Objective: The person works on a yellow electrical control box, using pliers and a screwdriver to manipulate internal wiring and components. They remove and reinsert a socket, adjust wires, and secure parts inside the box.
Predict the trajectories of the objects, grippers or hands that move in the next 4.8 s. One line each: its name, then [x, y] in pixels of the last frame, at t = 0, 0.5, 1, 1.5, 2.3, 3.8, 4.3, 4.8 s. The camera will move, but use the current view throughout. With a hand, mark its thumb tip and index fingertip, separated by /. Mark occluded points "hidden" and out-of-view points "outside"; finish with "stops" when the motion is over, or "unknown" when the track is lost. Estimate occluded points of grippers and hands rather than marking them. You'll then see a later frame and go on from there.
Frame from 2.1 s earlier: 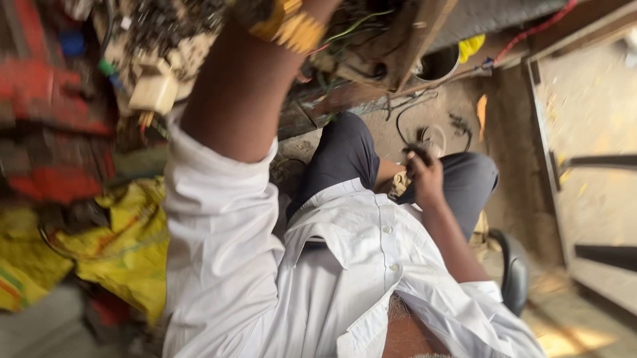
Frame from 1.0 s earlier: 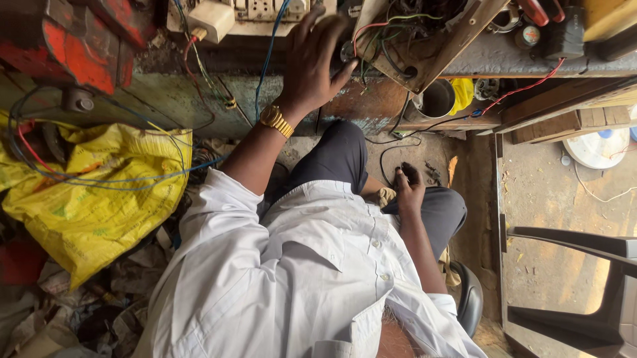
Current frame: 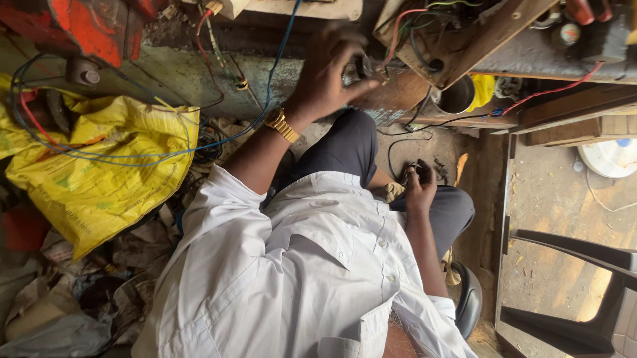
small round socket with red wire: [359, 69] [384, 140] [391, 172] [410, 162] [424, 169] [414, 156] stops
flat dark metal blade tool: [420, 172] [422, 177] [426, 178] [448, 180] [443, 187] [453, 176] [443, 180] [439, 184]
left hand: [376, 86]/[362, 55] [384, 155]/[383, 134] [390, 182]/[396, 159] [409, 158]/[416, 155] [424, 161]/[433, 157] [410, 137]/[422, 151] [404, 133]/[415, 154] [410, 142]/[415, 149]
right hand: [410, 158]/[418, 148] [413, 165]/[419, 159] [409, 187]/[410, 181] [416, 179]/[429, 170] [423, 184]/[433, 179] [444, 188]/[462, 173] [439, 186]/[455, 173] [434, 194]/[450, 176]

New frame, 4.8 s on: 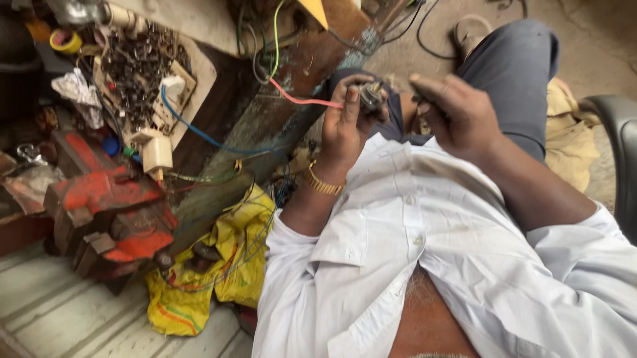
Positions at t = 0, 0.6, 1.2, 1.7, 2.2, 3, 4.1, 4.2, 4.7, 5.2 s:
small round socket with red wire: [370, 96] [382, 97] [381, 94] [364, 90] [359, 86] [358, 89] [358, 89] [359, 89] [363, 94] [362, 94]
flat dark metal blade tool: [416, 92] [403, 98] [401, 97] [399, 95] [398, 92] [386, 95] [393, 100] [386, 92] [393, 77] [390, 80]
left hand: [351, 91]/[368, 82] [368, 97]/[375, 82] [370, 93]/[372, 81] [363, 97]/[360, 77] [366, 100]/[355, 75] [370, 102]/[356, 77] [371, 107]/[349, 79] [372, 108]/[351, 80] [373, 109]/[358, 87] [372, 107]/[358, 88]
right hand: [424, 102]/[416, 77] [408, 109]/[398, 88] [402, 105]/[396, 84] [415, 102]/[406, 78] [417, 107]/[403, 76] [398, 123]/[378, 92] [408, 119]/[389, 92] [405, 117]/[387, 90] [407, 99]/[388, 64] [405, 104]/[387, 70]

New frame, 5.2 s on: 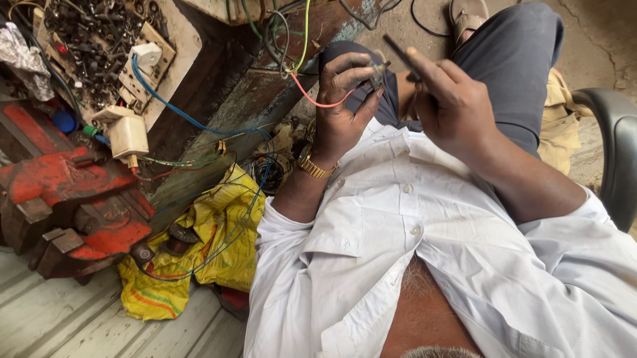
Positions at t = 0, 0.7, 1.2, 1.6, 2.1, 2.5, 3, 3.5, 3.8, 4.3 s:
flat dark metal blade tool: [408, 63] [396, 74] [446, 48] [453, 52] [467, 61] [411, 72] [405, 69] [397, 69] [392, 68] [406, 75]
left hand: [382, 91]/[373, 69] [381, 90]/[365, 67] [379, 93]/[361, 67] [371, 89]/[355, 62] [371, 91]/[361, 65] [381, 101]/[367, 67] [386, 103]/[368, 70] [383, 101]/[363, 71] [380, 100]/[360, 70] [367, 95]/[361, 70]
right hand: [421, 90]/[409, 52] [415, 100]/[400, 66] [446, 73]/[449, 47] [464, 61]/[470, 54] [466, 64]/[491, 43] [409, 69]/[415, 37] [407, 73]/[403, 41] [402, 81]/[395, 47] [400, 80]/[392, 47] [413, 75]/[411, 53]

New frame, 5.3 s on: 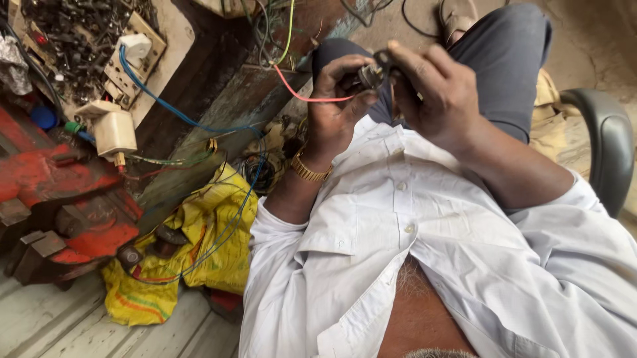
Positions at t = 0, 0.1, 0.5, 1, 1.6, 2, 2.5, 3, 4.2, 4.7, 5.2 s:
small round socket with red wire: [370, 76] [371, 77] [369, 76] [367, 76] [359, 81] [361, 81] [362, 83] [369, 85] [368, 87] [358, 81] [363, 84]
flat dark metal blade tool: [395, 70] [397, 70] [393, 68] [393, 71] [397, 78] [407, 74] [384, 80] [385, 68] [388, 73] [388, 80] [389, 66]
left hand: [372, 100]/[359, 66] [374, 100]/[359, 66] [373, 99]/[358, 67] [373, 98]/[360, 64] [366, 96]/[354, 68] [357, 92]/[357, 63] [354, 85]/[366, 69] [358, 86]/[370, 72] [374, 108]/[365, 76] [370, 105]/[356, 71] [369, 104]/[357, 69]
right hand: [398, 76]/[396, 44] [399, 74]/[398, 44] [398, 75]/[395, 43] [397, 77]/[393, 46] [403, 82]/[397, 50] [405, 78]/[407, 54] [388, 80]/[387, 55] [392, 79]/[388, 49] [393, 80]/[392, 55] stops

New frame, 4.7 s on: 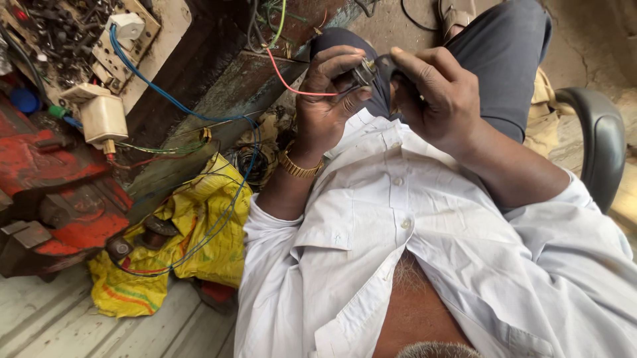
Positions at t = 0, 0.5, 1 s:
flat dark metal blade tool: [393, 73] [395, 58] [395, 69]

